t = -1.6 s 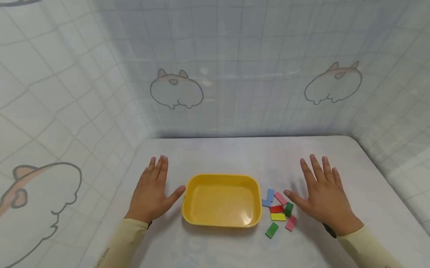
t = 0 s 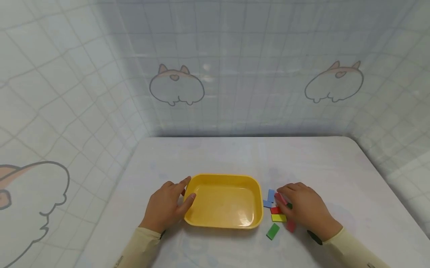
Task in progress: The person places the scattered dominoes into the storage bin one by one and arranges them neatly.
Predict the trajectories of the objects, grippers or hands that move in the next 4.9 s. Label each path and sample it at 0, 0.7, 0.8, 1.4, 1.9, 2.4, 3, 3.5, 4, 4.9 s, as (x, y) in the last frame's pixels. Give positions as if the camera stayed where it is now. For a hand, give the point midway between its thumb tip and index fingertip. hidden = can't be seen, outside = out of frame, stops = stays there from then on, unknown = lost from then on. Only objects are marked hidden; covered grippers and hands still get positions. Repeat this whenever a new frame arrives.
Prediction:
pink domino: (280, 199) (282, 197) (282, 197) (282, 195) (281, 197) (280, 198) (280, 199) (280, 199) (280, 194) (241, 179)
right hand: (273, 202) (273, 202) (274, 202) (275, 202) (276, 202) (272, 201) (274, 203) (272, 202) (270, 194) (233, 179)

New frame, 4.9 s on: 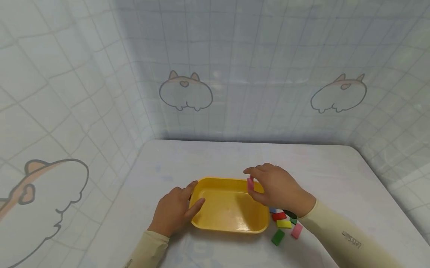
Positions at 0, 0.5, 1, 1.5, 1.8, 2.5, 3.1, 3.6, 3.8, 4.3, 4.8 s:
pink domino: (251, 185) (223, 184) (210, 190) (203, 197) (203, 198) (202, 199) (203, 198) (204, 197) stops
right hand: (242, 185) (214, 186) (202, 192) (197, 195) (196, 196) (196, 197) (197, 198) (199, 196) (201, 195) (219, 190) (254, 181)

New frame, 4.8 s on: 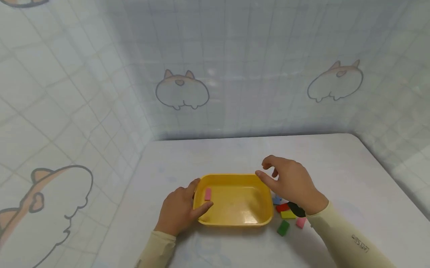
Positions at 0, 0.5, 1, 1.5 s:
right hand: (255, 174) (285, 188) (294, 209) (293, 221)

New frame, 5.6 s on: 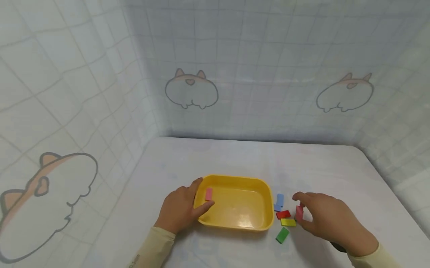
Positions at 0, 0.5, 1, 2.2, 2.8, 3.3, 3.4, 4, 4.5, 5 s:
pink domino: (299, 214) (273, 196) (239, 190) (216, 194) stops
right hand: (290, 214) (266, 198) (233, 193) (209, 195) (209, 194) (208, 193) (208, 193) (215, 194) (239, 183) (277, 183)

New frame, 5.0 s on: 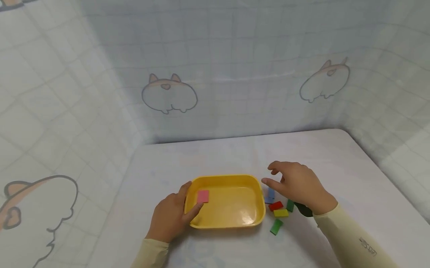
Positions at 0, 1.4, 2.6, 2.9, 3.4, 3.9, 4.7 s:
right hand: (262, 180) (283, 211) (285, 213) (286, 213) (286, 212) (287, 212) (289, 210)

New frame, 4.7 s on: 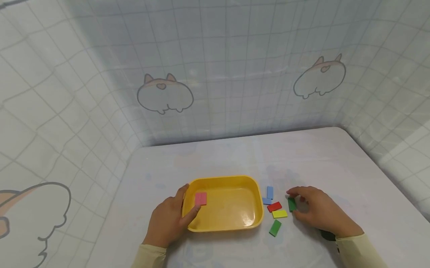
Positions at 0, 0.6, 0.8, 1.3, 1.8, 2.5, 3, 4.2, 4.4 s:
dark green domino: (292, 204) (292, 204) (292, 203) (289, 191) (264, 177) (227, 185) (205, 196) stops
right hand: (286, 205) (285, 204) (285, 205) (281, 193) (258, 179) (220, 189) (200, 199) stops

